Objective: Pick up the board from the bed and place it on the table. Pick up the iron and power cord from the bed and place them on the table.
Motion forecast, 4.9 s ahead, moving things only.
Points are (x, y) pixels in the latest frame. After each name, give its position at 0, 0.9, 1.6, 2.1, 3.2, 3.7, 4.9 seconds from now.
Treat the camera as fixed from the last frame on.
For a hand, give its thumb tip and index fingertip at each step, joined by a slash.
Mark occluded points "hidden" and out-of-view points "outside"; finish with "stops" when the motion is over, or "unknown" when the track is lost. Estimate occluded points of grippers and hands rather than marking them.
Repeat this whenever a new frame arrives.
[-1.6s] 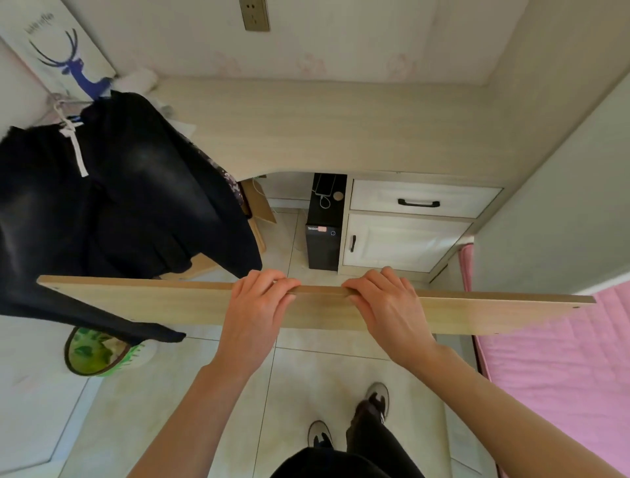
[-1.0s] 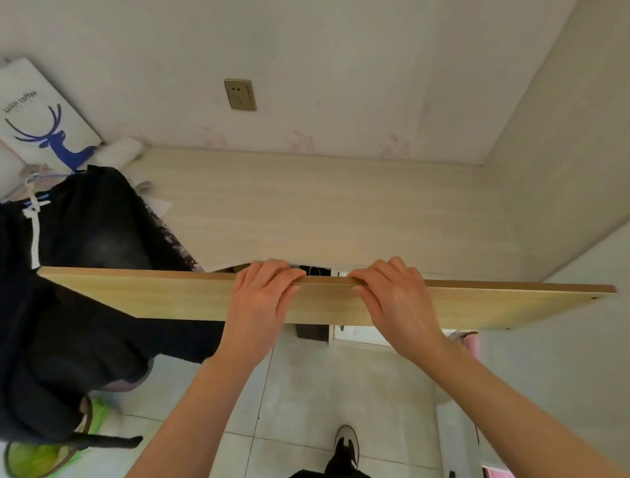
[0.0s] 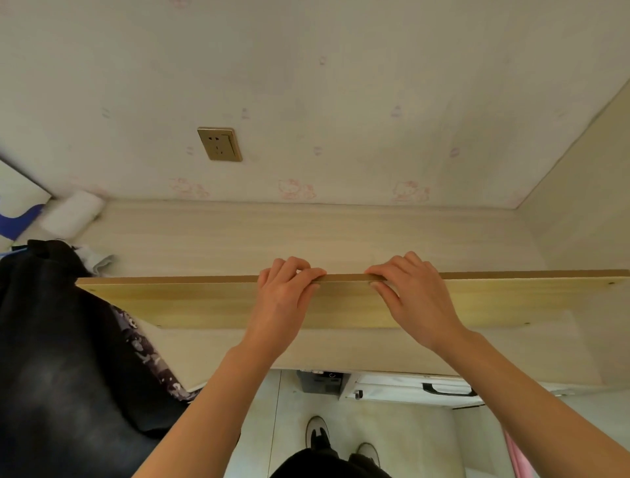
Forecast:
long wooden board: (346, 303) (332, 263) (328, 275) (325, 280) (318, 281) (314, 284) (290, 303)
left hand: (313, 280)/(321, 271) (299, 259)/(295, 225) (297, 293)/(283, 268) (296, 296)/(283, 275) (277, 312)/(262, 291) (269, 313)/(255, 292) (313, 411)/(319, 385)
right hand: (374, 279)/(369, 275) (349, 249)/(352, 225) (339, 265)/(343, 239) (334, 269)/(340, 247) (360, 317)/(370, 296) (353, 317)/(363, 295) (368, 446)/(385, 416)

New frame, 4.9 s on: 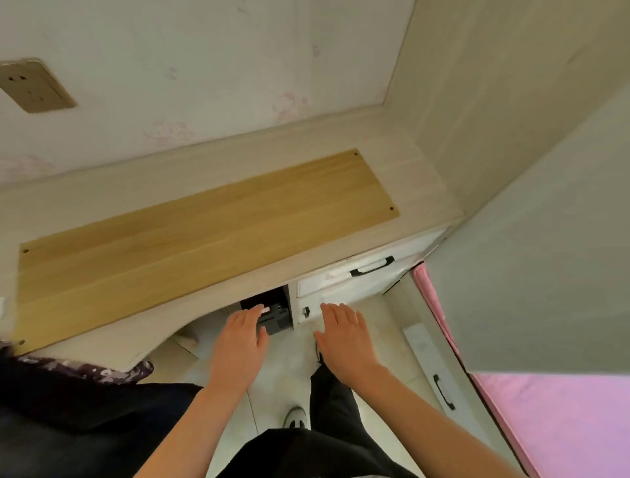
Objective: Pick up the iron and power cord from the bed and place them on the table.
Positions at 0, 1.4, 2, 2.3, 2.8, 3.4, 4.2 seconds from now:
left hand: (262, 326)/(260, 304) outside outside outside outside outside outside
right hand: (317, 329)/(324, 302) outside outside outside outside outside outside

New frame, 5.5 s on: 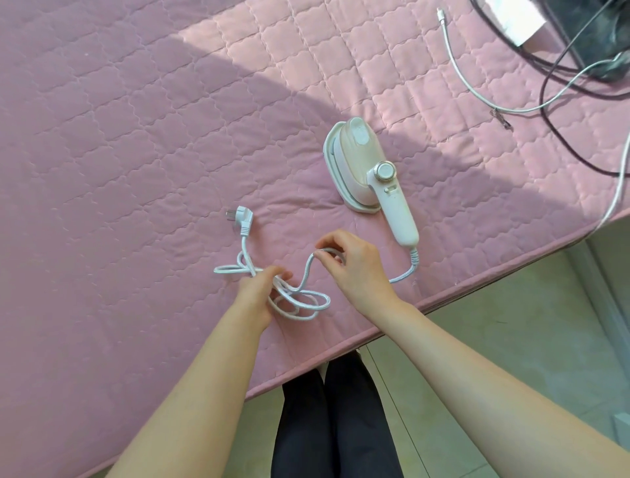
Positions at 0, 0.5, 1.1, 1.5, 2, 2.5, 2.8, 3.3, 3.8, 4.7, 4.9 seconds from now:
small cream handheld iron: (373, 174) (373, 174) (371, 171) (379, 164) (364, 159) (289, 142) (71, 256) hidden hidden hidden hidden
cream iron resting base: (344, 172) (344, 172) (344, 172) (343, 170) (315, 179) (134, 203) outside hidden hidden hidden hidden
white power cord with plug: (282, 287) (300, 234) (327, 209) (329, 206) (294, 223) (102, 320) outside hidden hidden hidden hidden
left hand: (287, 272)/(286, 272) (311, 220)/(305, 212) (340, 188)/(335, 190) (345, 183)/(342, 184) (305, 196)/(301, 203) (101, 252)/(94, 276) outside unknown
right hand: (317, 252)/(319, 250) (367, 223)/(357, 204) (381, 192)/(391, 185) (384, 190)/(401, 180) (373, 196)/(390, 192) (318, 235)/(343, 210) unknown

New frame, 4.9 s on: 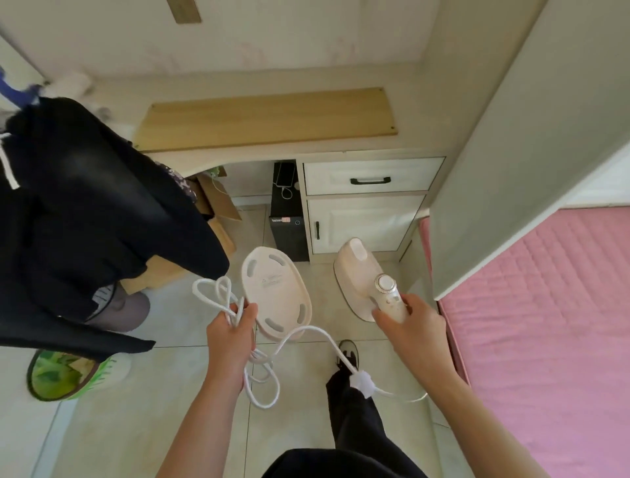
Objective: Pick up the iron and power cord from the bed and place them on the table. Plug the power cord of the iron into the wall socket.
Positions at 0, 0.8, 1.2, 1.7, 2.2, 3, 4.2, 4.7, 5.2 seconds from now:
small cream handheld iron: (368, 283) (331, 116) (310, 73) (321, 68) (351, 64) (381, 72) (357, 86) stops
cream iron resting base: (277, 293) (257, 123) (247, 72) (272, 79) (315, 83) (352, 99) (346, 104) stops
white power cord with plug: (252, 343) (249, 160) (233, 103) (255, 101) (296, 102) (333, 112) (304, 100) (294, 88) (285, 74)
left hand: (253, 301)/(255, 313) (242, 132)/(243, 138) (232, 79)/(233, 85) (258, 80)/(258, 90) (302, 83)/(301, 91) (341, 97)/(340, 100) (307, 81)/(306, 84) (295, 69)/(296, 71) (284, 54)/(288, 60)
right hand: (376, 309)/(391, 316) (335, 128)/(344, 127) (310, 83)/(320, 82) (318, 75)/(328, 76) (349, 71)/(358, 72) (379, 79)/(387, 80) (354, 90)/(365, 94) (349, 92)/(364, 95) (307, 55)/(309, 56)

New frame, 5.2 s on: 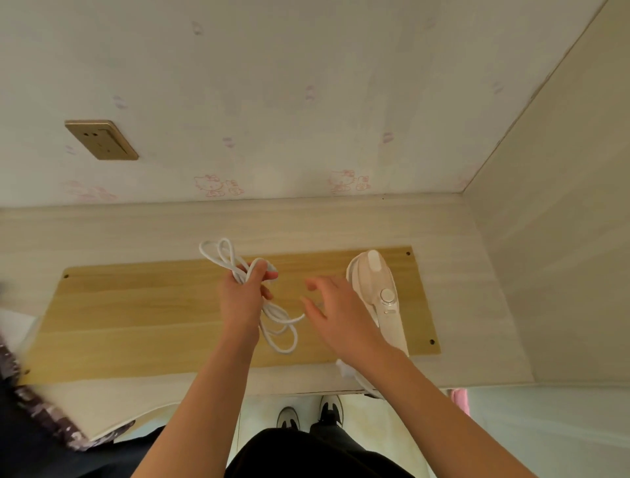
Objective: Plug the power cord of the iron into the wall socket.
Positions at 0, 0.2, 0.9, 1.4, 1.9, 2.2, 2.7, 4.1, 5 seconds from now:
white power cord with plug: (264, 301) (250, 297) (170, 287) (181, 294) (188, 301) (198, 289) (113, 312) (147, 282) (150, 280)
left hand: (263, 263)/(269, 270) (245, 260)/(251, 263) (128, 242)/(130, 248) (117, 230)/(124, 253) (157, 253)/(161, 263) (154, 256)/(161, 264) (65, 210)/(79, 211) (100, 165)/(94, 153) (92, 164)/(93, 154)
right hand: (302, 294)/(304, 274) (259, 304)/(262, 294) (266, 289)/(278, 296) (261, 296)/(264, 300) (184, 237)/(172, 246) (194, 225)/(197, 242) (120, 167)/(135, 157) (102, 161)/(107, 148) (97, 156)/(101, 150)

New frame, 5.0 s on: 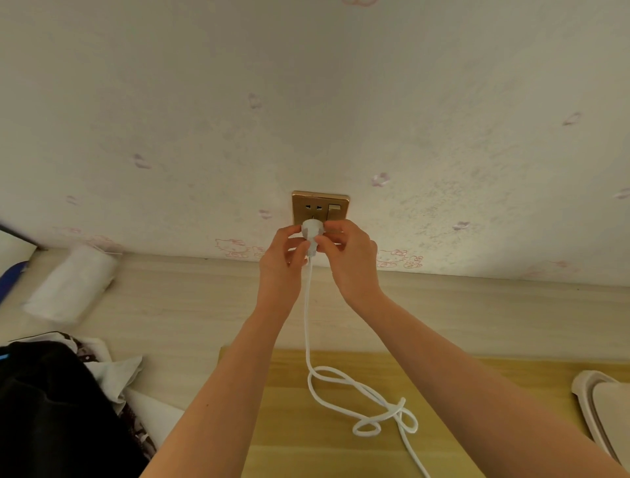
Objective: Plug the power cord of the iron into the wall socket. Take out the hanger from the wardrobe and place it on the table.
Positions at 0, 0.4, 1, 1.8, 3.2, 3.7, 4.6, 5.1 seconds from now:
white power cord with plug: (354, 391) (356, 386) (356, 390) (377, 404) (377, 404) (377, 404) hidden hidden
left hand: (305, 240)/(304, 226) (302, 238)/(301, 226) (302, 236)/(303, 235) (374, 406)/(371, 385) outside unknown
right hand: (318, 234)/(321, 224) (318, 232)/(323, 225) (319, 226)/(325, 223) (432, 419)/(430, 386) outside unknown

